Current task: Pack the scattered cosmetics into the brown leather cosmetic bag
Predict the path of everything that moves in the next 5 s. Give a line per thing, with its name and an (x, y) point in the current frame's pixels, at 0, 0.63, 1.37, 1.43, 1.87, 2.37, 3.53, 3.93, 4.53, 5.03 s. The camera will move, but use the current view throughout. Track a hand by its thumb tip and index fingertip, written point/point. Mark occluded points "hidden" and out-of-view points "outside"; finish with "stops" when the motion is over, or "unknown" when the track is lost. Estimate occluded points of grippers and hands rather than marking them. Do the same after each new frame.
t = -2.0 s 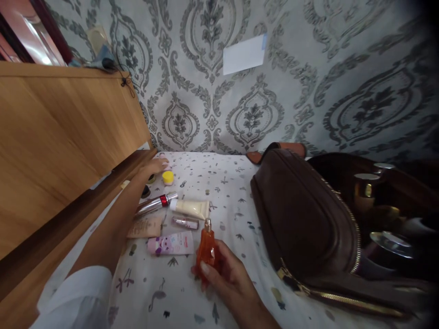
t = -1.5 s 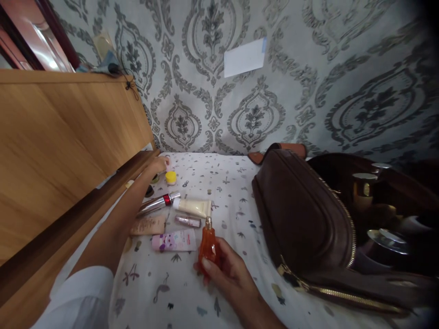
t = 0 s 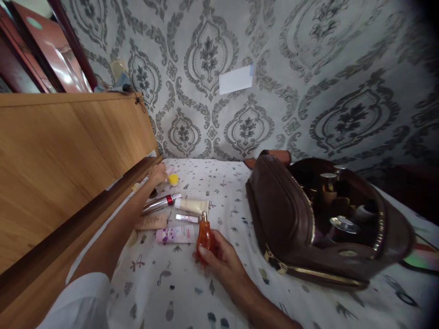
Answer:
silver tube with red band: (161, 203) (161, 203) (151, 203) (145, 202) (134, 212) (134, 212) (135, 210) stops
plain pink tube: (169, 171) (159, 189) stops
left hand: (167, 175)/(165, 171) (181, 207)/(185, 201) (151, 208)/(155, 202) (146, 208)/(150, 203) unknown

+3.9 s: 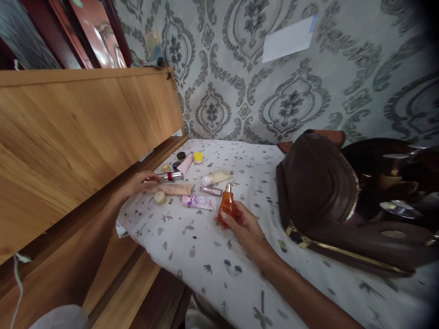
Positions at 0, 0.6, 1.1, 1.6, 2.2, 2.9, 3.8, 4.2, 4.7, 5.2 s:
orange perfume bottle: (227, 205) (227, 206) (227, 206) (228, 206) (231, 205) (233, 207) (241, 207) (282, 225) hidden hidden
round pale yellow balm: (160, 197) (164, 198) (167, 198) (171, 202) stops
left hand: (159, 183)/(161, 181) (161, 205)/(161, 201) (171, 201)/(177, 193) (178, 204)/(176, 202) (193, 208)/(196, 201) (228, 189)/(229, 192) (243, 201)/(238, 189) (255, 214)/(245, 174) (431, 309)/(391, 237) (393, 276)/(397, 237)
right hand: (220, 210)/(221, 207) (220, 210)/(221, 206) (220, 211)/(221, 207) (221, 210)/(222, 206) (224, 209)/(224, 206) (225, 212)/(226, 205) (228, 213)/(237, 200) (262, 212)/(268, 212) unknown

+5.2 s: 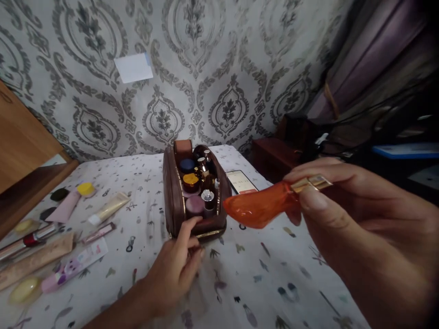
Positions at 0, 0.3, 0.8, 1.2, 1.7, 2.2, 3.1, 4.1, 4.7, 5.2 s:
orange perfume bottle: (269, 203) (201, 181) (191, 194) (191, 201) (193, 208) (194, 211) (194, 210) hidden hidden hidden
left hand: (201, 248)/(202, 216) (197, 252)/(203, 220) (194, 247)/(201, 218) (195, 249)/(200, 219) (194, 245)/(201, 219) (195, 249)/(201, 222) (191, 250)/(190, 222) (119, 240)/(127, 219) (73, 219)/(82, 216) (93, 237)/(97, 236)
right hand: (298, 187)/(288, 186) (220, 177)/(219, 175) (197, 194)/(195, 200) (194, 200)/(197, 208) (195, 205)/(201, 216) (197, 208)/(204, 217) (213, 197)/(210, 203) (116, 258)/(122, 263) (103, 254)/(111, 254) (104, 254)/(111, 253)

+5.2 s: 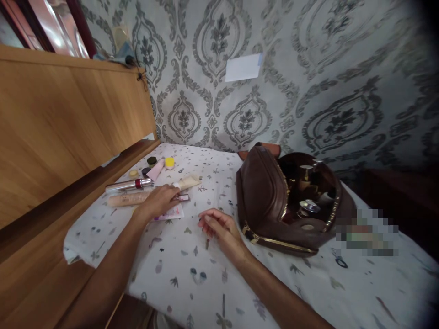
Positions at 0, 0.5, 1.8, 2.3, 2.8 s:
small pink lip gloss tube: (180, 197) (186, 196) (208, 208) (204, 208) (202, 204)
left hand: (178, 200)/(179, 200) (189, 200)/(190, 194) (206, 213)/(206, 218) (204, 217)/(208, 211) (200, 205)/(198, 197)
right hand: (202, 215)/(198, 218) (208, 214)/(202, 209) (212, 208)/(209, 205) (209, 209)/(207, 204) (206, 211)/(207, 208)

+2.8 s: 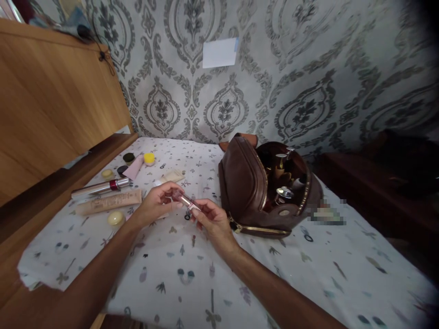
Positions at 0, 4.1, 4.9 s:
left hand: (184, 203)/(182, 195) (193, 220)/(194, 223) (191, 221)/(192, 223)
right hand: (191, 209)/(192, 204) (276, 185)/(269, 190) (268, 182)/(272, 188)

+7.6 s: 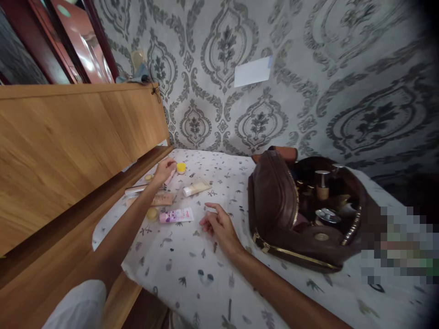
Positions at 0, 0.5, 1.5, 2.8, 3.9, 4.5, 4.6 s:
small jar with yellow lid: (181, 168) (182, 166) (211, 201) (214, 200) (216, 205) stops
left hand: (178, 162)/(176, 165) (185, 169)/(184, 165) (212, 199)/(213, 196) (218, 210)/(218, 193) (215, 218)/(217, 198) stops
right hand: (206, 211)/(204, 205) (207, 210)/(204, 207) (208, 206)/(207, 204) (221, 201)/(212, 198) (210, 207)/(213, 201) (209, 211)/(215, 202) (210, 211)/(217, 201)

